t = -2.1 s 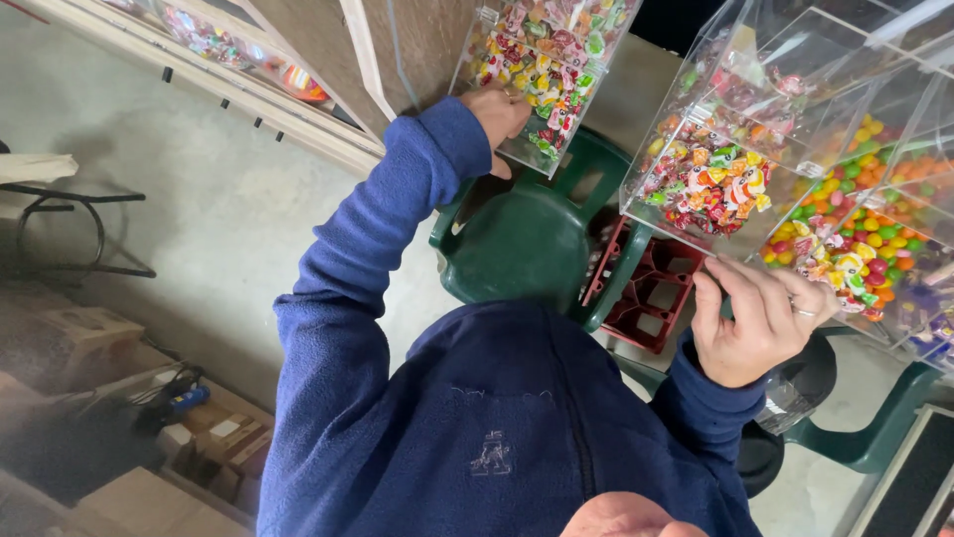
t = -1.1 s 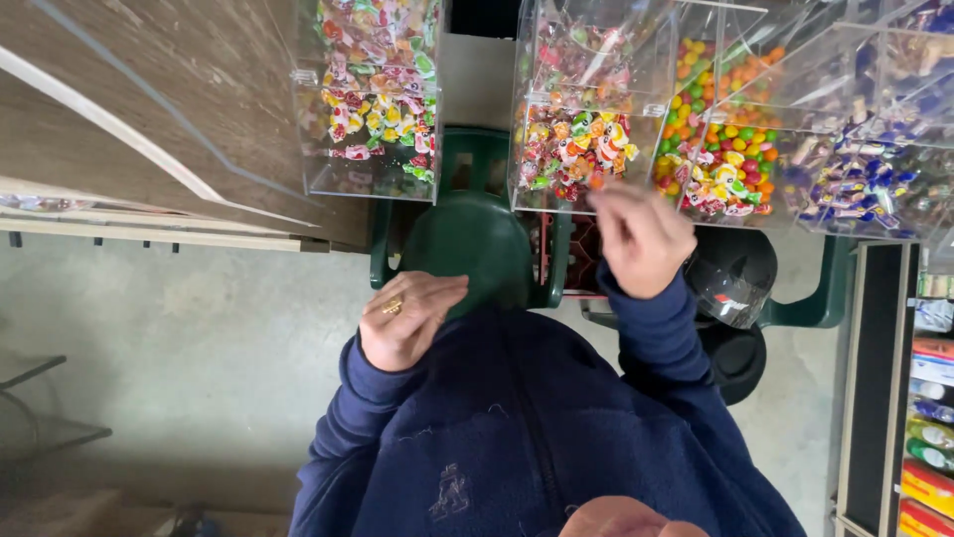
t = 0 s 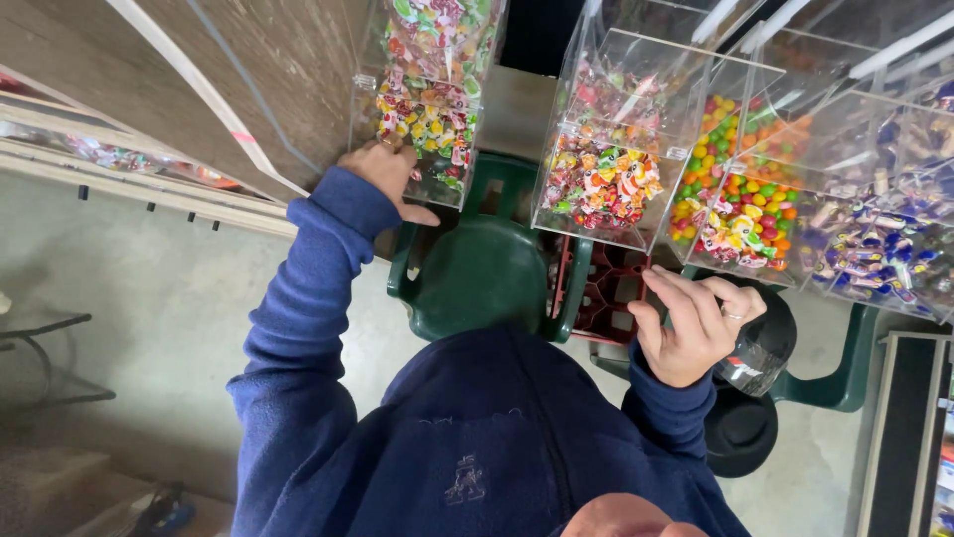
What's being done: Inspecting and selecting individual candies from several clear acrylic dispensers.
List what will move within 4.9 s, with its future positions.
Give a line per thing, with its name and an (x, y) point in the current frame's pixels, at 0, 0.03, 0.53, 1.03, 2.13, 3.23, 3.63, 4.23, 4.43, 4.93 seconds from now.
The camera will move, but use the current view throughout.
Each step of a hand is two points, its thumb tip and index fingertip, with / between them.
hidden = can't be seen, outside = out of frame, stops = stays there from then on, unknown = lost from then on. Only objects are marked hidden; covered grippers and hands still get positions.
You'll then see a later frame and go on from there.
red and pink wrapped candy: hidden hidden (415, 194) (504, 336) hidden hidden hidden hidden hidden hidden
left hand: (435, 221)/(403, 171) (430, 218)/(402, 171) (417, 206)/(411, 180) (519, 351)/(515, 332) (409, 198)/(415, 188) (413, 132)/(411, 132) (402, 119)/(403, 125) (387, 146)/(385, 150) (413, 143)/(414, 141) (430, 206)/(433, 196)
right hand: (622, 294)/(650, 273) (621, 294)/(648, 273) (601, 295)/(617, 281) (522, 356)/(523, 330) (592, 254)/(602, 241) (589, 279)/(598, 271) (587, 279)/(597, 273) (554, 283)/(562, 274) (545, 286)/(553, 278) (552, 291)/(564, 275)

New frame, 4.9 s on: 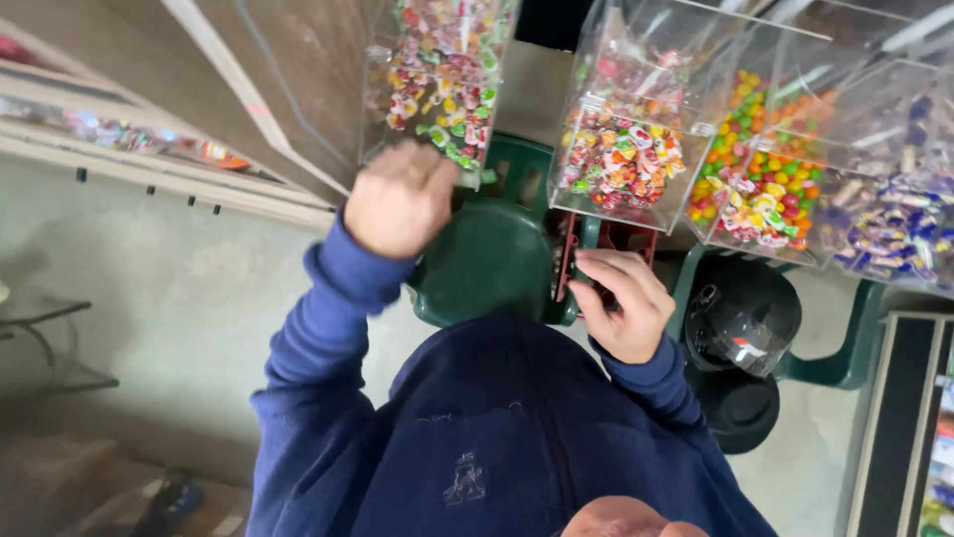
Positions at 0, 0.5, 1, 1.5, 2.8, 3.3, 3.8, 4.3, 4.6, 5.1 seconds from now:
green wrapped candy: hidden (657, 171) (629, 156) (629, 156) (629, 156) (629, 156) (629, 156) (629, 156) hidden hidden
dark red wrapped candy: hidden hidden hidden hidden hidden hidden (439, 164) (567, 270) (667, 148) hidden
left hand: (444, 191)/(447, 180) (501, 282)/(514, 248) (440, 130)/(437, 129) (429, 141)/(434, 121) (436, 206)/(437, 197) (400, 93)/(397, 98) (435, 201)/(437, 184) (513, 316)/(533, 298) (497, 297)/(503, 286) (428, 193)/(434, 174)
right hand: (569, 279)/(582, 263) (660, 198)/(660, 195) (639, 189)/(649, 186) (609, 263)/(620, 259) (629, 201)/(632, 194) (618, 249)/(628, 241) (566, 292)/(576, 262) (586, 278)/(590, 264) (657, 165)/(661, 161) (624, 189)/(630, 177)

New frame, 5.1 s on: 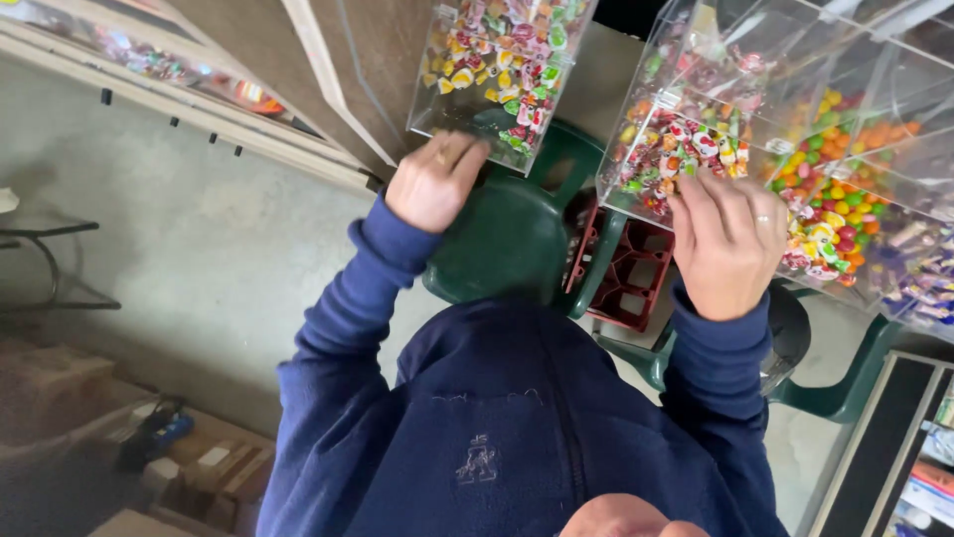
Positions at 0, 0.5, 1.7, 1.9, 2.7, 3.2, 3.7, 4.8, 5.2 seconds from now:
yellow wrapped candy: hidden hidden (608, 258) (673, 189) (634, 188) stops
yellow wrapped candy: hidden hidden hidden hidden hidden (565, 258) (595, 283) (639, 154) (639, 154)
left hand: (470, 169)/(480, 150) (469, 70)/(464, 80) (537, 315)/(538, 269) (519, 302)/(516, 263) (504, 70)/(482, 67) (533, 271)/(527, 268) (539, 290)/(542, 278) (503, 118)/(491, 111) (558, 304)/(573, 278)
right hand: (678, 195)/(688, 183) (656, 262)/(668, 252) (634, 272)/(638, 264) (685, 192)/(709, 196) (653, 259)/(668, 248) (579, 290)/(592, 263) (599, 279)/(609, 266) (636, 264)/(642, 254) (562, 298)/(574, 275)

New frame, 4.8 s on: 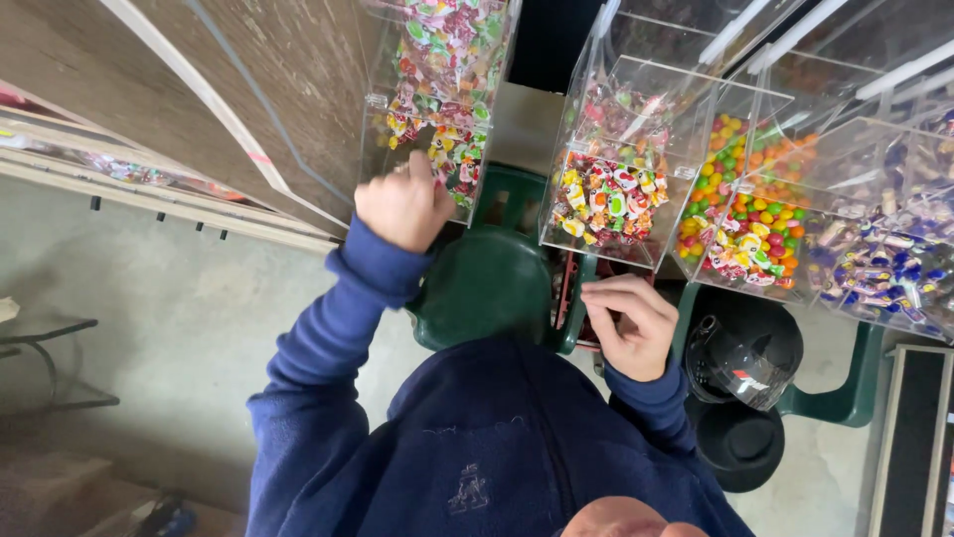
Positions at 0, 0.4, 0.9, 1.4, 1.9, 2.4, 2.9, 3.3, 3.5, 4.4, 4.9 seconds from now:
red and white wrapped candy: hidden (538, 336) (629, 202) hidden hidden hidden hidden hidden hidden hidden hidden
yellow wrapped candy: hidden hidden hidden hidden hidden (504, 292) (601, 208) hidden hidden hidden hidden
green wrapped candy: hidden hidden hidden hidden hidden hidden hidden hidden hidden (515, 282) (630, 202)
left hand: (443, 188)/(430, 184) (517, 349)/(524, 323) (506, 332)/(497, 328) (453, 273)/(449, 268) (418, 151)/(419, 154) (473, 284)/(468, 278) (474, 320)/(477, 290) (418, 217)/(414, 214) (429, 156)/(430, 158) (476, 296)/(477, 280) (512, 345)/(511, 304)
right hand: (584, 300)/(585, 290) (524, 342)/(530, 319) (634, 226)/(635, 210) (607, 257)/(604, 236) (602, 294)/(606, 281) (538, 329)/(548, 301) (597, 216)/(611, 212) (592, 194)/(589, 183) (589, 228)/(592, 213) (545, 320)/(557, 292) (631, 220)/(642, 215)

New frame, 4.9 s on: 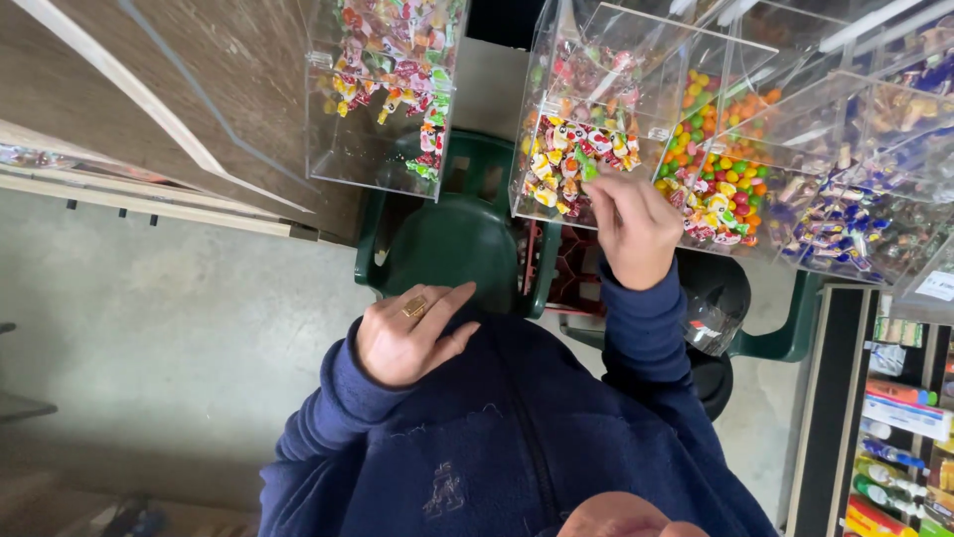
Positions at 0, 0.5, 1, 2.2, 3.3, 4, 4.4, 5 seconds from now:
green wrapped candy: (587, 170) (567, 136) hidden hidden hidden hidden hidden hidden
green wrapped candy: hidden hidden hidden (427, 167) (394, 177) (553, 273) (621, 145) hidden
left hand: (470, 326)/(467, 284) (445, 303)/(442, 275) (388, 101)/(385, 108) (476, 332)/(472, 295) (402, 194)/(403, 172) (513, 321)/(521, 299) (495, 329)/(496, 309) (396, 172)/(401, 160)
right hand: (588, 189)/(600, 184) (573, 178)/(573, 158) (579, 267)/(591, 254) (597, 159)/(597, 154) (612, 259)/(620, 260) (569, 286)/(575, 273) (628, 151)/(643, 158) (596, 225)/(603, 208)

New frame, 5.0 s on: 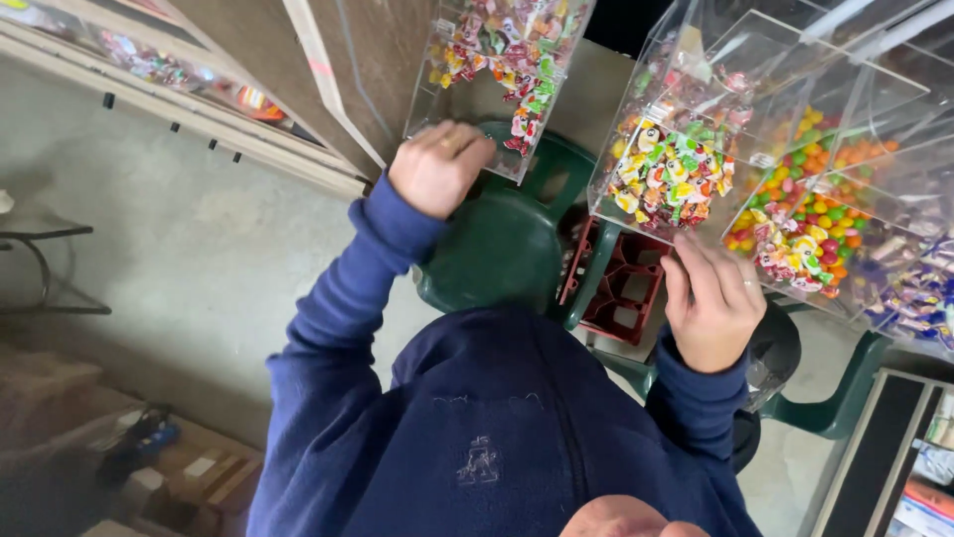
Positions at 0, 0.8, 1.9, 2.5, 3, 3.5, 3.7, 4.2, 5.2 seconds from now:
red wrapped candy: (520, 128) (515, 122) (712, 207) hidden hidden hidden hidden hidden hidden
maroon and white wrapped candy: hidden hidden hidden hidden hidden (553, 168) (583, 290) hidden hidden
left hand: (480, 161)/(489, 150) (515, 134)/(493, 127) (547, 309)/(558, 277) (481, 184)/(484, 176) (467, 84)/(465, 89) (505, 191)/(513, 181) (537, 303)/(558, 286) (527, 297)/(536, 284) (465, 90)/(459, 87)
right hand: (668, 252)/(681, 237) (657, 280)/(670, 272) (709, 219)/(723, 224) (679, 229)/(697, 231) (682, 273)/(694, 277) (620, 284)/(640, 269) (583, 299)/(597, 279) (702, 182)/(708, 165) (656, 264)/(676, 249)

